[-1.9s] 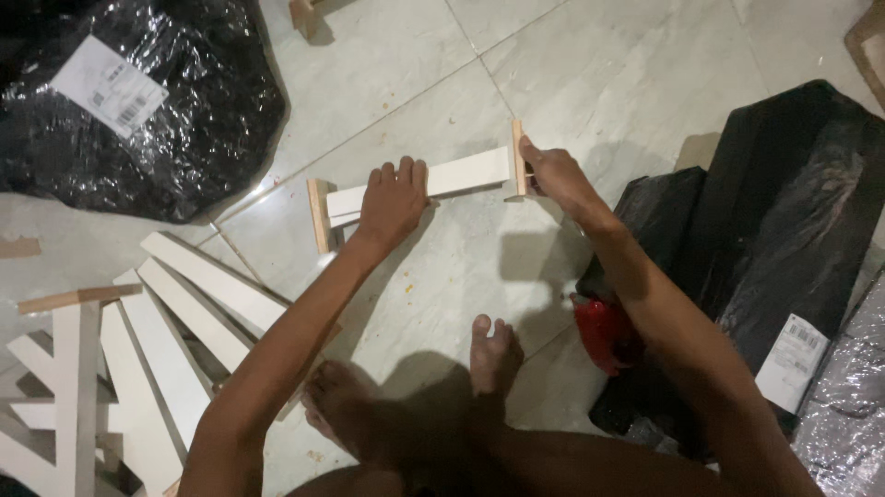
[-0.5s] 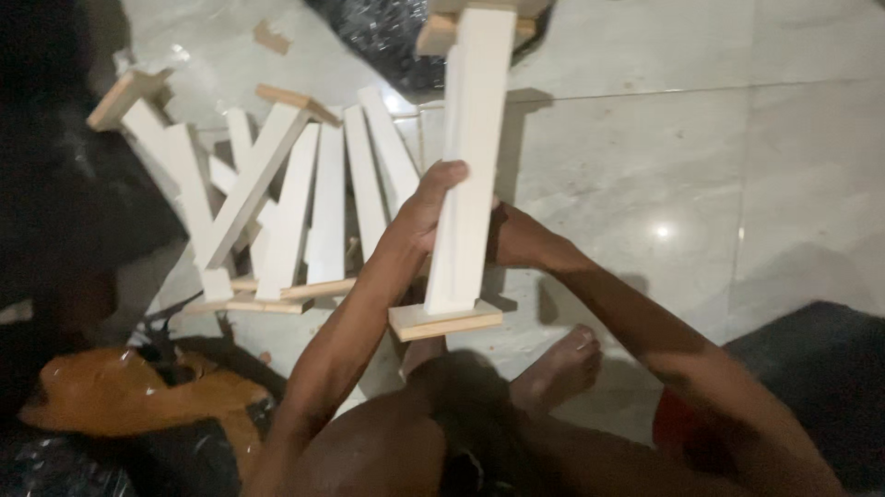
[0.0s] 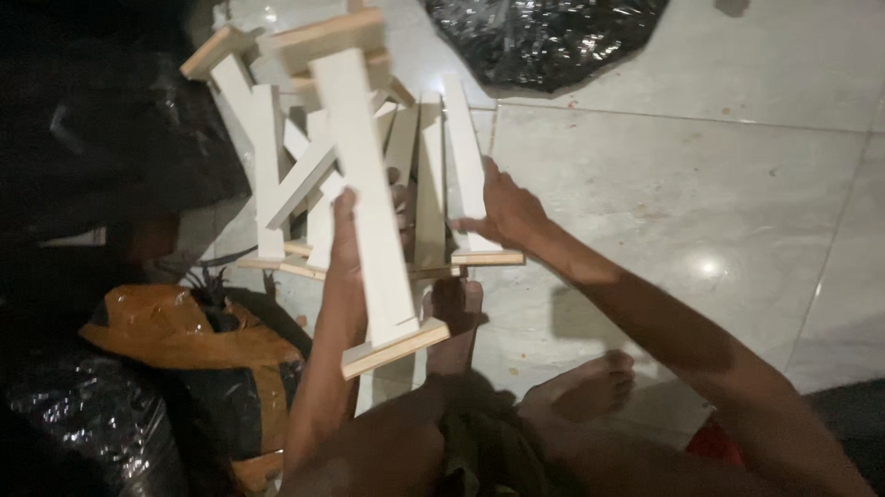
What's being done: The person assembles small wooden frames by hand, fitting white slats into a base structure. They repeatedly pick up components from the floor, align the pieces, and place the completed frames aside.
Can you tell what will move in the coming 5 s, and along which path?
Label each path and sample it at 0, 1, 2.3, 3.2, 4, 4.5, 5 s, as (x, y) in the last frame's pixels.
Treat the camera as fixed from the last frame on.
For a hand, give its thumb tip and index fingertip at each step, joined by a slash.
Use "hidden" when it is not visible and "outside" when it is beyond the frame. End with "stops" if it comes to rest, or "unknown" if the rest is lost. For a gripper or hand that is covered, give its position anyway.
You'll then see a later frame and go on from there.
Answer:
bundle of white slats with wooden end plates: (364, 193) (647, 184) (644, 175) (573, 274) (569, 277) (569, 275) (601, 260)
white slat with wooden base: (470, 173) (669, 191) hidden hidden hidden hidden hidden
left hand: (349, 189)/(397, 172) (644, 183)/(636, 156) (643, 221)/(638, 146) (572, 304)/(555, 259) (569, 297)/(542, 261) (573, 311)/(564, 267) (578, 261)/(591, 243)
right hand: (458, 224)/(487, 159) (605, 269)/(684, 178) (607, 260)/(653, 191) (558, 299)/(596, 291) (557, 319)/(566, 281) (581, 312)/(540, 293) (600, 285)/(560, 275)

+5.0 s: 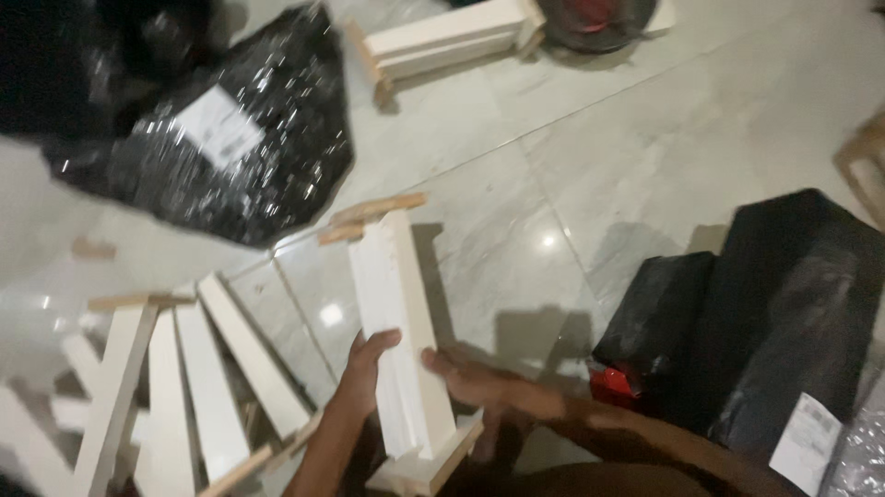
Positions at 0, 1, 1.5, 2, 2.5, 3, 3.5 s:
bundle of white slats with wooden end plates: (401, 338) (458, 223) (473, 101) (481, 98) (453, 98) stops
left hand: (403, 340)/(408, 316) (330, 298)/(345, 283) (284, 370)/(275, 355) (287, 410)/(275, 392) (158, 396)/(139, 375) (254, 419)/(188, 386) (283, 412)/(237, 370)
right hand: (422, 352)/(400, 359) (458, 216)/(448, 229) (460, 89)/(467, 129) (473, 87)/(469, 129) (470, 86)/(457, 112) (350, 327)/(343, 312) (355, 370)/(344, 352)

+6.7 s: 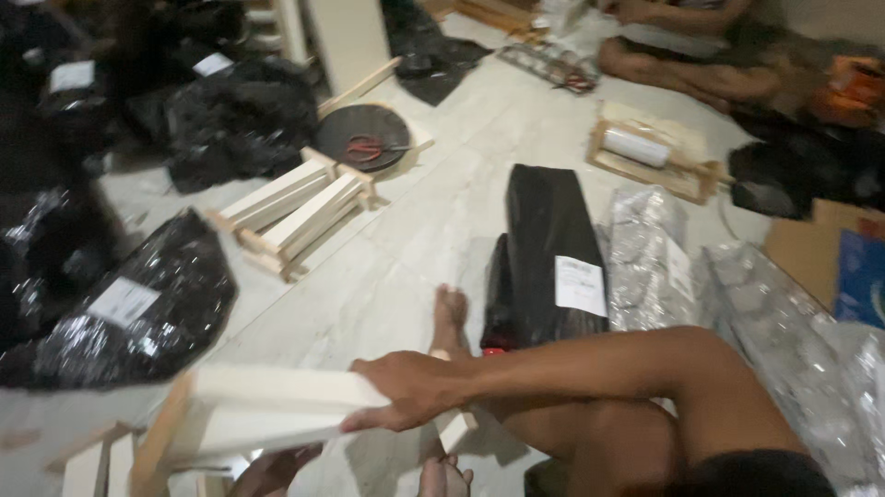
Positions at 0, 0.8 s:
bundle of white slats with wooden end plates: (277, 411) (222, 459)
right hand: (344, 432)/(357, 390) (347, 290)/(341, 265)

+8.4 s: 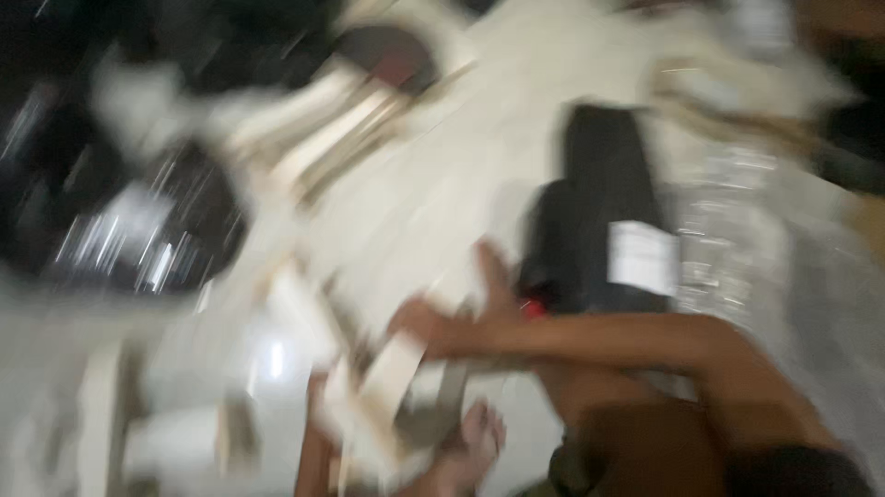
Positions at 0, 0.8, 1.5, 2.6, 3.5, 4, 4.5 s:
bundle of white slats with wooden end plates: (339, 380) (449, 246) (265, 346) (260, 315) (272, 296) (327, 284) (344, 243)
white slat with wooden base: (397, 366) (463, 253) (329, 300) (339, 290) hidden hidden hidden
left hand: (459, 384)/(464, 396) (406, 258)/(425, 227) (253, 354)/(264, 326) (268, 343)/(263, 326) unknown
right hand: (485, 257)/(420, 304) (458, 280)/(434, 296) (369, 396)/(350, 317) (386, 360)/(354, 309) (339, 378)/(336, 317) (326, 353)/(334, 287) (351, 353)/(338, 283)

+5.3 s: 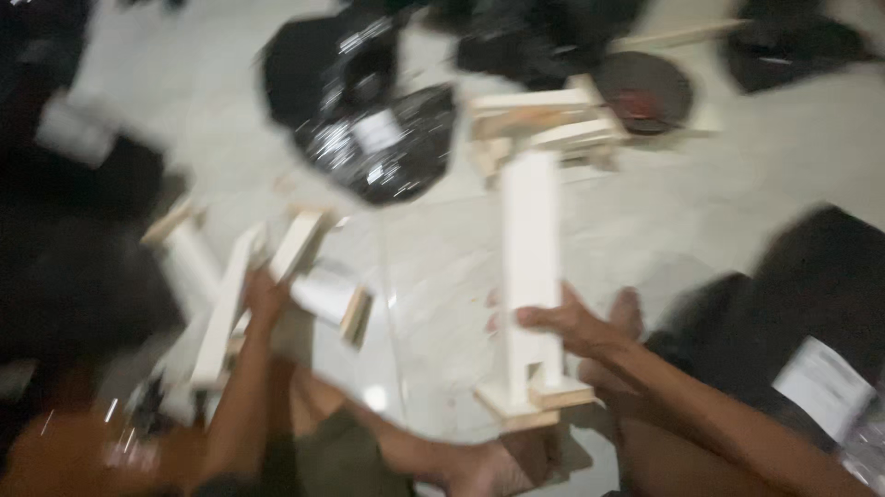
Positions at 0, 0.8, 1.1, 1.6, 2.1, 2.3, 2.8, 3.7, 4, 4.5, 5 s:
bundle of white slats with wooden end plates: (532, 276) (518, 297) (513, 289) (515, 285) (506, 283) (507, 277) (496, 271) (517, 273) (510, 262) (529, 258) (532, 252)
white slat with wooden base: (288, 262) (483, 260) (463, 286) (453, 295) (477, 282) hidden hidden hidden hidden hidden hidden
left hand: (288, 282)/(269, 276) (472, 322)/(459, 287) (460, 316)/(468, 301) (436, 283)/(481, 287) (505, 295)/(472, 264) (499, 307)/(478, 285) (495, 285)/(486, 288) (539, 321)/(507, 297) (517, 283)/(495, 286) (522, 272)/(509, 269) (529, 269)/(512, 274)
right hand: (511, 322)/(501, 295) (507, 322)/(485, 309) (506, 325)/(493, 314) (505, 331)/(482, 310) (496, 325)/(492, 293) (490, 338)/(486, 298) (497, 306)/(493, 262) (536, 282)/(518, 254) (527, 285)/(511, 254) (535, 290)/(532, 250) (537, 304)/(545, 260)

